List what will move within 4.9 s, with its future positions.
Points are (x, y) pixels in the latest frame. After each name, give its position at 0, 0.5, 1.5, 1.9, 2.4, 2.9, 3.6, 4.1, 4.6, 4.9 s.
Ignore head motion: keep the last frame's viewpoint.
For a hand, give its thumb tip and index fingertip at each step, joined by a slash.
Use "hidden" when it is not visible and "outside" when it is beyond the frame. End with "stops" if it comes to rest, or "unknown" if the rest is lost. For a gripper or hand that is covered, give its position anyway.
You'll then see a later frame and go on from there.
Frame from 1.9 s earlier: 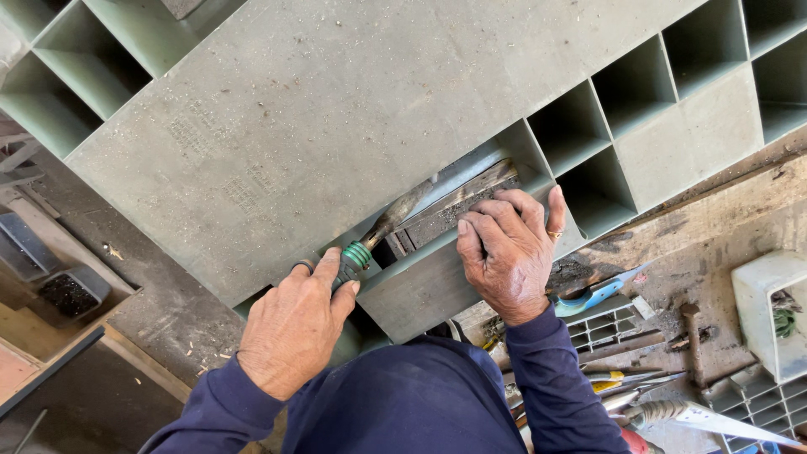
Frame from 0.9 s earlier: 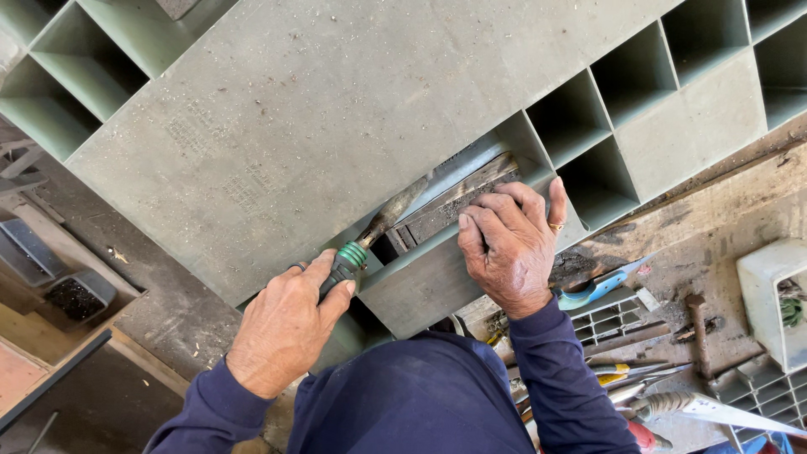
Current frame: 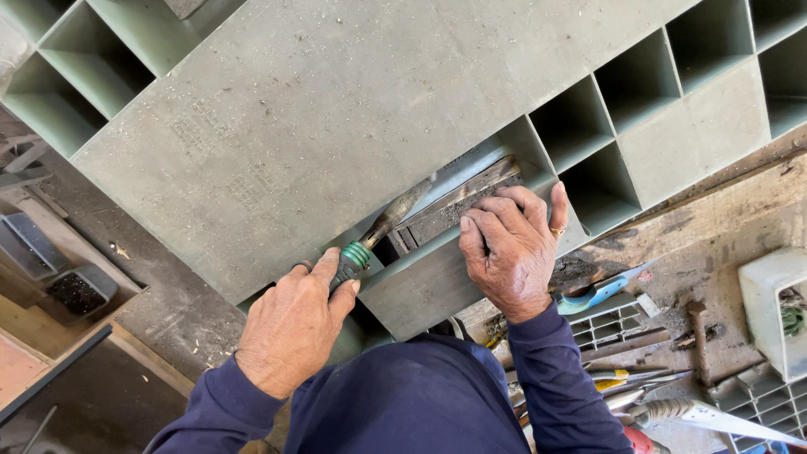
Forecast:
left hand: (352, 286)/(329, 248) (353, 285)/(330, 248) (350, 299)/(330, 254) (350, 293)/(327, 255) (351, 292)/(328, 254) (350, 289)/(326, 252) (352, 289)/(328, 253) (346, 301)/(325, 255) stops

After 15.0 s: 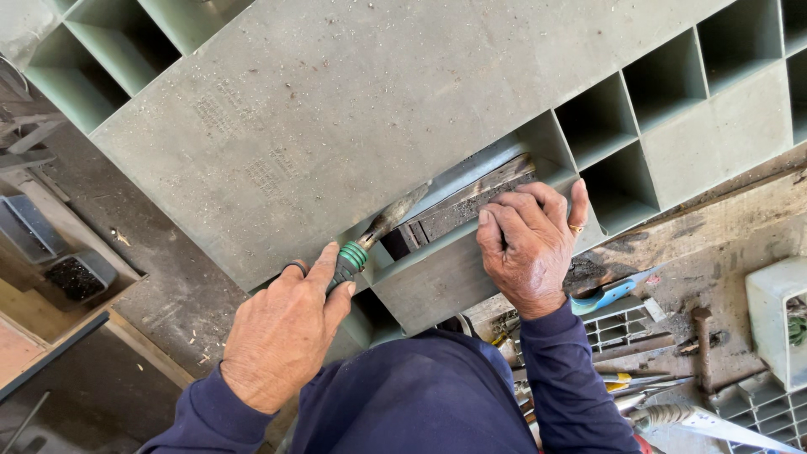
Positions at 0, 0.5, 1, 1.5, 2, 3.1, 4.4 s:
soldering iron with green and black handle: (361, 246) (359, 248) (360, 252) (366, 254) (372, 253) (353, 250) (383, 272)
left hand: (347, 290)/(329, 243) (348, 291)/(326, 245) (352, 294)/(325, 258) (361, 296)/(332, 262) (369, 298)/(338, 262) (344, 299)/(316, 260) (380, 326)/(367, 296)
right hand: (483, 209)/(485, 213) (483, 211)/(484, 215) (480, 213)/(484, 217) (481, 213)/(483, 215) (484, 212)/(486, 214) (482, 209)/(484, 213) (496, 220)/(491, 216)

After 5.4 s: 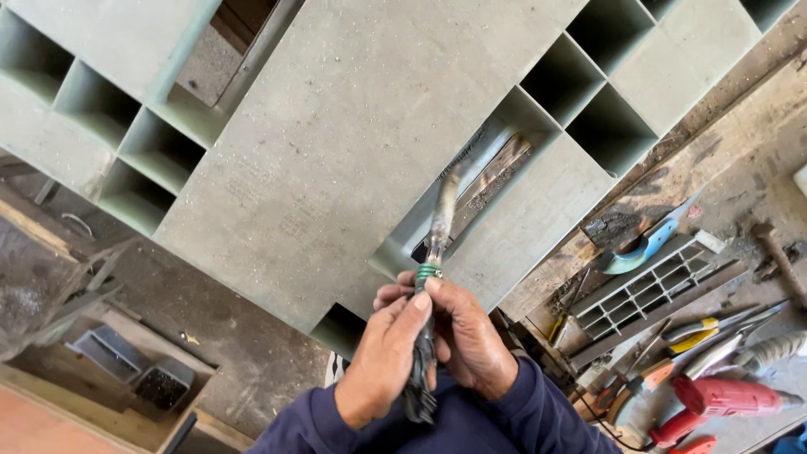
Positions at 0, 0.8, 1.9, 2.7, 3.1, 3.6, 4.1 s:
soldering iron with green and black handle: (431, 265) (507, 309) (504, 264) (504, 260) (501, 247) (499, 242) (501, 235)
left hand: (419, 296)/(440, 321) (418, 253)/(416, 248) (426, 197)/(413, 170) (426, 199)/(413, 171) (420, 186)/(409, 160) (512, 268)/(446, 221) (508, 258)/(446, 218)
right hand: (433, 276)/(402, 279) (491, 340)/(487, 323) (510, 294)/(504, 288) (504, 282)/(502, 277) (506, 273)/(501, 261) (507, 275)/(504, 261) (505, 263)/(501, 255)

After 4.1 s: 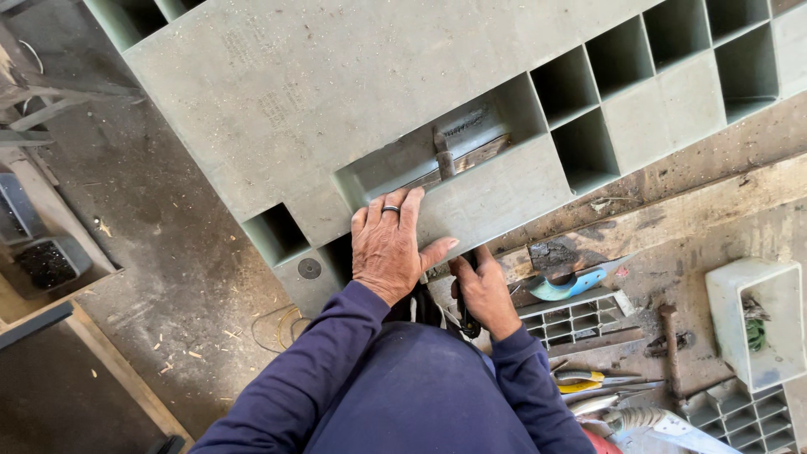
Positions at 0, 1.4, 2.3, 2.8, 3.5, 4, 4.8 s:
soldering iron with green and black handle: (458, 224) (459, 224) (469, 219) (474, 218) (477, 221) (489, 213) (519, 200)
left hand: (456, 244)/(417, 184) (457, 242)/(419, 186) (452, 242)/(414, 189) (458, 233)/(414, 194) (459, 231)/(412, 195) stops
right hand: (451, 250)/(451, 244) (455, 256)/(454, 247) (461, 249)/(464, 240) (469, 247)/(472, 241) (475, 255)/(475, 243) (484, 242)/(489, 228) (529, 234)/(529, 230)

